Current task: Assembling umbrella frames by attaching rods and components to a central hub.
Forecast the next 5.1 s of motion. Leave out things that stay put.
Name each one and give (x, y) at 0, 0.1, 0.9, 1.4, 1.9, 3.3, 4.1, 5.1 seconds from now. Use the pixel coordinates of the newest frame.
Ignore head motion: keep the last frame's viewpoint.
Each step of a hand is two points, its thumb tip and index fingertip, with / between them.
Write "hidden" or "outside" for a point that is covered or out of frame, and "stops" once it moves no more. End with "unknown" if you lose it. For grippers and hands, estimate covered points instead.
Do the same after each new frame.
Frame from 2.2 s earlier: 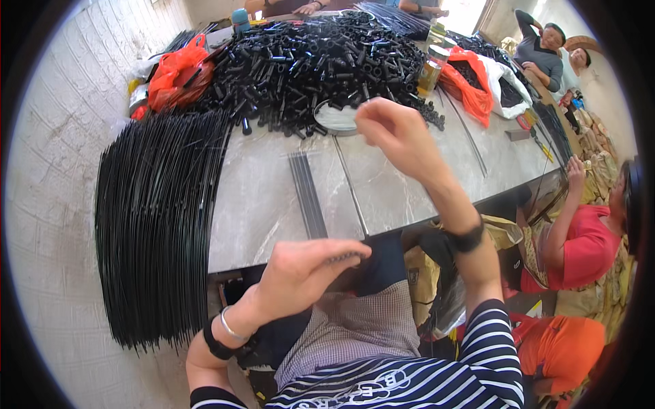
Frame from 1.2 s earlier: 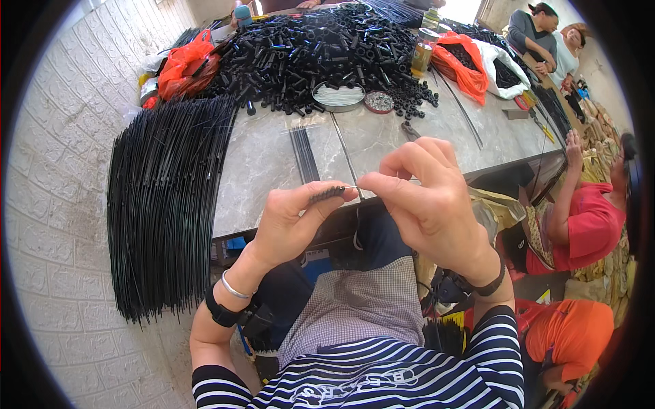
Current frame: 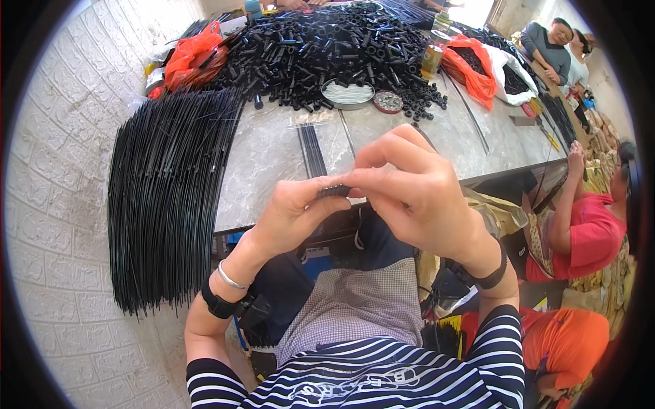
bundle of black umbrella ribs: (318, 172) (317, 172) (319, 170) (359, 247) (434, 243) (312, 170) (347, 234) (344, 275)
thin silver wire: (345, 182) (339, 184) (304, 217) hidden hidden hidden hidden hidden
left hand: (341, 205)/(354, 180) (341, 206)/(352, 179) (345, 220)/(354, 193) (371, 246)/(368, 231) (330, 235)/(334, 238) (347, 173)/(334, 158) (355, 211)/(362, 206) (338, 224)/(349, 237)
right hand: (370, 189)/(354, 177) (369, 189)/(352, 177) (343, 222)/(316, 206) (377, 235)/(378, 169) (357, 240)/(352, 210) (320, 256)/(322, 244) (342, 268)/(333, 265) (365, 251)/(362, 250)

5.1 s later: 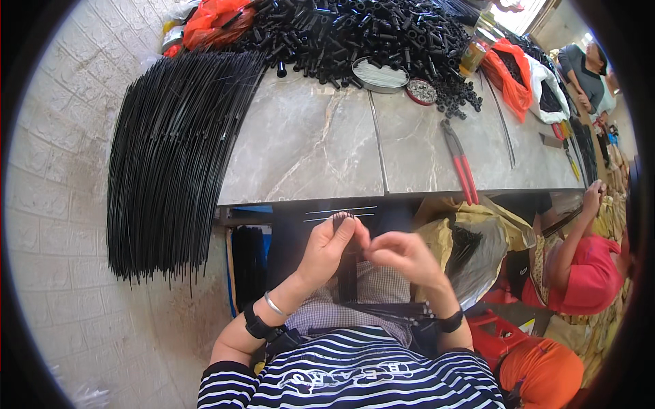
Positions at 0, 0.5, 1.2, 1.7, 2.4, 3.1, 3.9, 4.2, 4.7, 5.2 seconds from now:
bundle of black umbrella ribs: (348, 274) (353, 277) (351, 270) (357, 264) (356, 271) (351, 273) (352, 274) (350, 276) (349, 278) (347, 280)
black plastic hub: hidden hidden hidden hidden (321, 163) (333, 194) (335, 196) (333, 197) (330, 203) (329, 203)
left hand: (349, 219)/(359, 234) (349, 230)/(346, 220) (348, 229)/(349, 221) (324, 89)/(311, 83) (317, 161)/(328, 164) (332, 195)/(341, 200) (331, 198)/(341, 194) (335, 211)/(342, 201) (330, 216)/(337, 205) (329, 215)/(336, 208)
right hand: (373, 251)/(370, 249) (350, 249)/(347, 253) (349, 250)/(342, 245) (355, 245)/(350, 244) (356, 251)/(351, 250) (344, 252)/(340, 250) (342, 250)/(339, 249) (341, 253)/(337, 251) (339, 256)/(335, 254) (336, 258)/(331, 255)

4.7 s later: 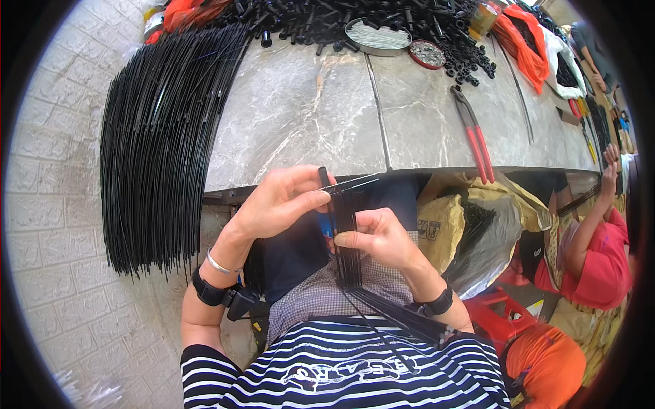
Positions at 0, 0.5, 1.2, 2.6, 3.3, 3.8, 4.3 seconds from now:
bundle of black umbrella ribs: (349, 264) (347, 266) (344, 273) (350, 284) (346, 267) (354, 254) (382, 209)
black plastic hub: (325, 180) (324, 180) (323, 183) (321, 197) (329, 201) (347, 214) (397, 164)
left hand: (325, 195)/(334, 182) (323, 195)/(333, 186) (320, 197)/(329, 180) (321, 213)/(331, 195) (328, 221)/(338, 199) (353, 227)/(357, 213) (364, 178)/(373, 140)
right hand: (338, 239)/(334, 236) (335, 241)/(329, 237) (333, 242)/(328, 240) (339, 236)/(336, 233) (344, 236)/(335, 232) (358, 248)/(357, 240) (386, 202)/(382, 193)

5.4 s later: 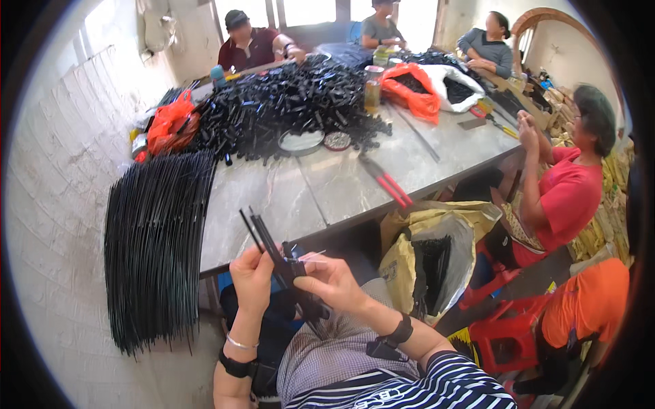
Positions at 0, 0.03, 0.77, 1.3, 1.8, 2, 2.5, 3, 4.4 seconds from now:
black plastic hub: (291, 258) (290, 255) (285, 238) (284, 242) (283, 245) (285, 250) (281, 251) (278, 253) (285, 245)
left hand: (273, 247)/(277, 243) (272, 244)/(277, 240) (292, 257)/(288, 234) (291, 261)/(287, 243) (293, 262)/(289, 243) (291, 269)/(289, 249) (293, 271)/(290, 252) (293, 272)/(290, 254) (295, 261)/(290, 239)
right hand: (296, 283)/(298, 279) (296, 281)/(299, 277) (295, 267)/(290, 261) (295, 269)/(291, 264) (297, 271)/(297, 263) (299, 277)/(299, 270) (298, 275)/(295, 268) (296, 274)/(293, 269) (301, 272)/(304, 269)

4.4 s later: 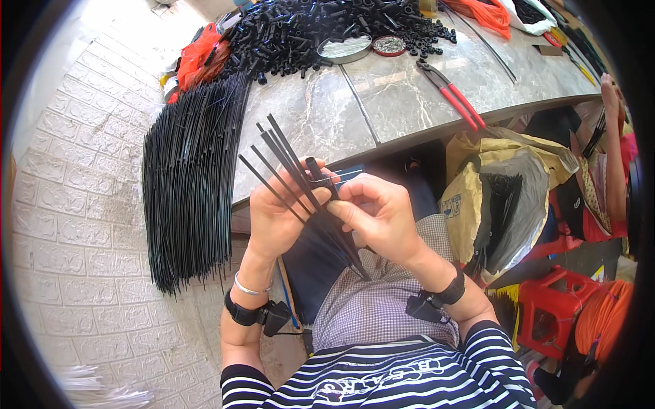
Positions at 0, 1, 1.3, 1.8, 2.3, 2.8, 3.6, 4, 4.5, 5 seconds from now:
bundle of black umbrella ribs: (319, 213) (318, 212) (317, 213) (317, 215) (317, 217) (327, 201) (281, 174) (229, 194) (214, 95) (307, 141)
black plastic hub: (315, 172) (314, 176) (312, 180) (312, 180) (312, 183) (319, 162) (276, 154) (247, 124) (201, 77) (321, 142)
left hand: (326, 193)/(322, 165) (325, 196)/(321, 170) (324, 200)/(322, 177) (318, 202)/(322, 174) (313, 200)/(319, 175) (306, 177)/(326, 152) (284, 168)/(300, 147) (141, 143)/(168, 123) (169, 80)/(234, 58) (309, 138)/(325, 107)
right hand: (335, 206)/(340, 202) (335, 206)/(335, 202) (333, 210)/(330, 202) (332, 211)/(332, 202) (331, 204)/(341, 198) (339, 202)/(332, 212) (347, 215)/(345, 201) (424, 177)/(415, 171) (407, 166)/(399, 159) (329, 174)/(334, 134)

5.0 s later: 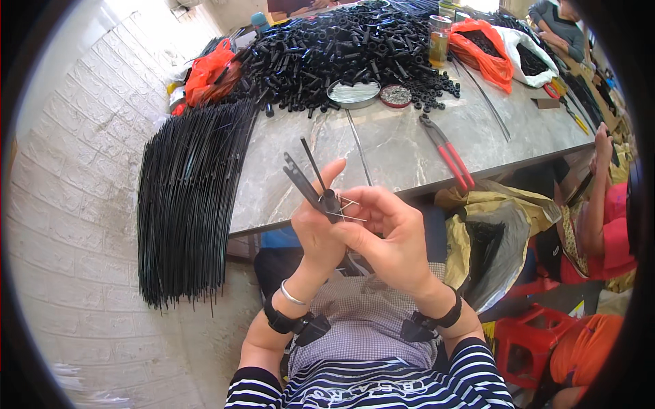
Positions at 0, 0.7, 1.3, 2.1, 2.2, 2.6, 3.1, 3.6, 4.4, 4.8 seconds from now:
bundle of black umbrella ribs: (317, 199) (289, 200) (292, 203) (292, 230) (289, 229) (317, 244) (316, 230) (313, 221) (310, 214) (316, 220)
black plastic hub: (330, 201) (300, 203) (302, 205) (305, 233) (301, 232) (307, 231) (315, 230) (321, 229) (318, 220) (323, 227)
red-handled pincers: (445, 150) (439, 141) (366, 254) (364, 278) (362, 272) (382, 284) (373, 256) (376, 260) (368, 255) (371, 261)
left hand: (322, 202)/(335, 164) (296, 223)/(323, 193) (272, 211)/(327, 197) (264, 243)/(333, 217) (262, 242)/(333, 217) (269, 241)/(319, 232) (311, 218)/(331, 215) (294, 236)/(337, 225) (291, 223)/(336, 226) (294, 229)/(335, 230)
right hand: (335, 234)/(342, 194) (429, 162)/(446, 140) (392, 276)/(373, 264) (398, 298)/(370, 293) (399, 293)/(373, 293) (387, 301)/(391, 303) (387, 275)/(388, 255) (390, 288)/(392, 272) (391, 279)/(382, 253) (386, 285)/(380, 255)

